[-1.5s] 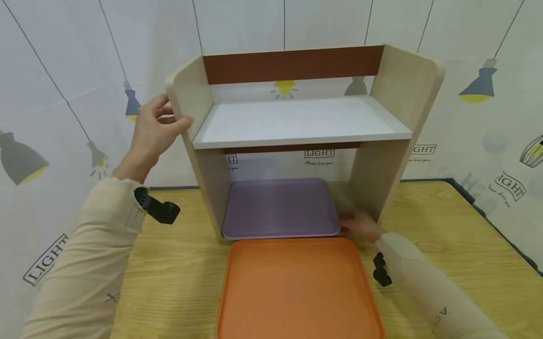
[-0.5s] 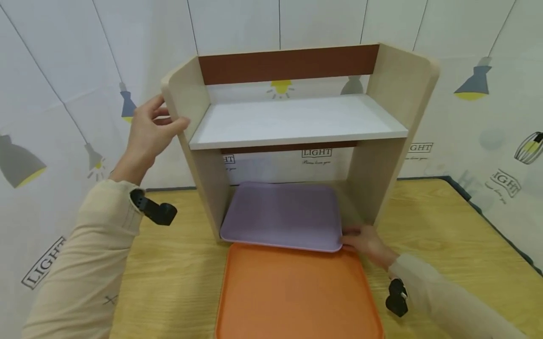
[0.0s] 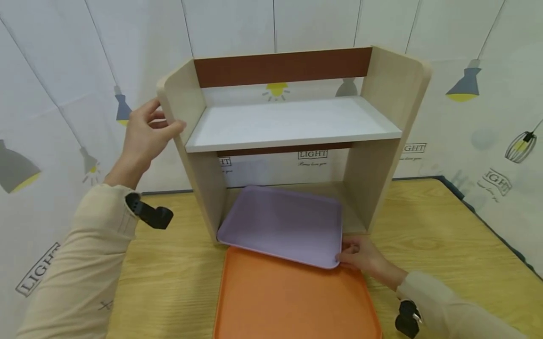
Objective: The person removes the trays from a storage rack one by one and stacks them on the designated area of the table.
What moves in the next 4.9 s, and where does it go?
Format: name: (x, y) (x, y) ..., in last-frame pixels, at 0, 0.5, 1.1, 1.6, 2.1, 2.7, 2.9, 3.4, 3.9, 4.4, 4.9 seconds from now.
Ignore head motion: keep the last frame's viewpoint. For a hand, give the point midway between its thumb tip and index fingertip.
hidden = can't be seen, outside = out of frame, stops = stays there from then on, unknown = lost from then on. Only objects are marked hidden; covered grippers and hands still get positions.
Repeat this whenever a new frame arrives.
purple plastic tray: (284, 224) (285, 226) (286, 230) (288, 233) (288, 233) (289, 232) (289, 232) (291, 233) (297, 248) (300, 266) (296, 284)
right hand: (334, 246) (337, 232) (336, 239) (341, 238) (339, 228) (345, 223) (345, 222) (349, 221) (355, 226) (358, 237) (352, 248)

